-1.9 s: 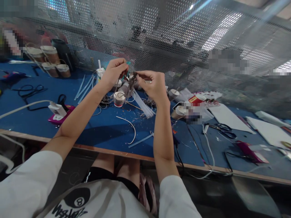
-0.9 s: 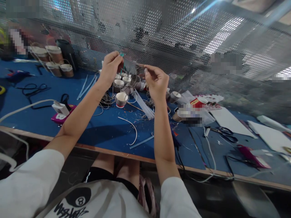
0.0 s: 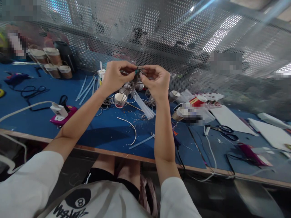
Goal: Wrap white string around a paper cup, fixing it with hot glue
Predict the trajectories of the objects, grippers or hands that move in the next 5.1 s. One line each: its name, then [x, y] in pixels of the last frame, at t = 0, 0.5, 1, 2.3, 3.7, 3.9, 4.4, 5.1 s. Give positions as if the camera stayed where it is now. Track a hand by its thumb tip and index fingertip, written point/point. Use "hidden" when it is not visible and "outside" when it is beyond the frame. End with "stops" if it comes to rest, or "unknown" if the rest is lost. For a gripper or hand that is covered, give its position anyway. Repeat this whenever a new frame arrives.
tangled bundle of grey-brown string: [133, 82] [136, 75] [137, 79] [133, 85] [132, 92] [133, 89] [132, 92] [141, 79]
left hand: [134, 72]/[135, 68] [129, 74]/[134, 69] [126, 57]/[128, 72] [129, 60]/[128, 69] [140, 72]/[133, 78] [137, 69]/[133, 74] [142, 80]/[131, 63] [131, 70]/[123, 60]
right hand: [137, 74]/[140, 68] [144, 72]/[145, 66] [139, 73]/[143, 59] [140, 80]/[136, 67] [140, 78]/[139, 77] [139, 76]/[138, 76] [138, 82]/[136, 81] [158, 65]/[156, 70]

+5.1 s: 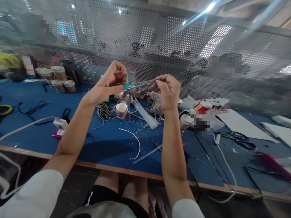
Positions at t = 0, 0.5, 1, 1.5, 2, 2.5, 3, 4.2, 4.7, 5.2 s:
tangled bundle of grey-brown string: [140, 91] [139, 95] [136, 92] [134, 94] [124, 84] [127, 93] [124, 103] [137, 90] [134, 87] [135, 85]
left hand: [130, 84]/[122, 75] [124, 72]/[119, 70] [128, 88]/[127, 81] [125, 97]/[127, 91] [121, 75]/[112, 82] [127, 91]/[120, 92] [124, 99]/[122, 98] [130, 78]/[130, 71] [130, 83]/[131, 81] [128, 83]/[131, 82]
right hand: [155, 77]/[154, 82] [157, 73]/[152, 86] [149, 77]/[152, 81] [160, 75]/[150, 84] [141, 84]/[139, 90] [135, 90]/[133, 89] [127, 99]/[127, 96] [139, 84]/[137, 86] [137, 88]/[133, 84] [136, 88]/[141, 76]

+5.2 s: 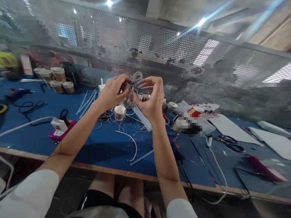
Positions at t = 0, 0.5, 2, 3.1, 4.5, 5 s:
tangled bundle of grey-brown string: [133, 88] [132, 93] [138, 80] [124, 85] [149, 95] [143, 100]
left hand: [127, 87]/[130, 86] [128, 88]/[131, 90] [114, 80]/[112, 83] [109, 64]/[111, 74] [117, 74]/[112, 81] [131, 99]/[135, 96]
right hand: [134, 91]/[139, 80] [133, 94]/[137, 88] [163, 79]/[153, 77] [159, 80]/[152, 82] [162, 82]/[149, 81] [163, 76]/[142, 79]

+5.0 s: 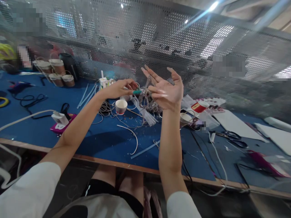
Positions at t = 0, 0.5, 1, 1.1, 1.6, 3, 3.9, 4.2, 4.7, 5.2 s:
tangled bundle of grey-brown string: [145, 94] [148, 94] [143, 90] [135, 87] [129, 88] [128, 85] [132, 88] [133, 90] [135, 96] [131, 96]
left hand: [133, 93]/[137, 89] [144, 102]/[146, 96] [137, 85]/[134, 92] [135, 78]/[131, 88] [132, 73]/[122, 84] [126, 64]/[125, 82] [132, 71]/[130, 86] [138, 71]/[132, 87] [143, 75]/[133, 91] [143, 74]/[131, 89]
right hand: [168, 66]/[145, 70] [174, 62]/[148, 66] [183, 74]/[166, 74] [177, 78]/[165, 79] [158, 89]/[161, 93] [156, 82]/[153, 87] [154, 73]/[150, 81] [156, 72]/[149, 80] [134, 86]/[138, 91] [170, 70]/[154, 75]

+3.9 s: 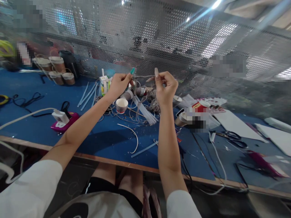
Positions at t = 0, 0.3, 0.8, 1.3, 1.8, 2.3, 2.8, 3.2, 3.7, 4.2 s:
tangled bundle of grey-brown string: [133, 87] [134, 89] [136, 95] [132, 95] [133, 100] [133, 100] [135, 94] [134, 90] [135, 92] [129, 93]
left hand: [134, 69]/[131, 84] [139, 69]/[133, 86] [145, 74]/[134, 90] [144, 73]/[132, 88] [143, 75]/[130, 89] [144, 78]/[132, 90] [133, 88]/[124, 94] [125, 79]/[121, 87] [127, 88]/[121, 93] [122, 85]/[119, 91]
right hand: [155, 72]/[151, 80] [158, 70]/[151, 79] [135, 85]/[140, 90] [172, 69]/[155, 74] [133, 91]/[140, 90] [129, 91]/[140, 97] [167, 68]/[157, 81] [153, 78]/[150, 93] [179, 78]/[178, 87] [161, 82]/[165, 95]

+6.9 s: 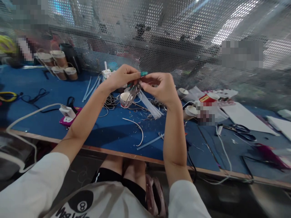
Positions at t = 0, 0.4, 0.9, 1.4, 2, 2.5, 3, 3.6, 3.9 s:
tangled bundle of grey-brown string: [133, 91] [134, 87] [138, 89] [142, 91] [161, 81] [172, 90] [170, 89] [164, 85] [162, 82]
left hand: [142, 72]/[134, 84] [143, 71]/[134, 82] [144, 71]/[135, 82] [147, 73]/[141, 83] [137, 102]/[141, 98] [128, 79]/[127, 82] [115, 84]/[111, 83] [151, 78]/[146, 77] [150, 63]/[143, 72]
right hand: [139, 84]/[138, 82] [145, 82]/[143, 79] [150, 79]/[148, 73] [147, 87]/[143, 86] [170, 66]/[166, 63] unknown

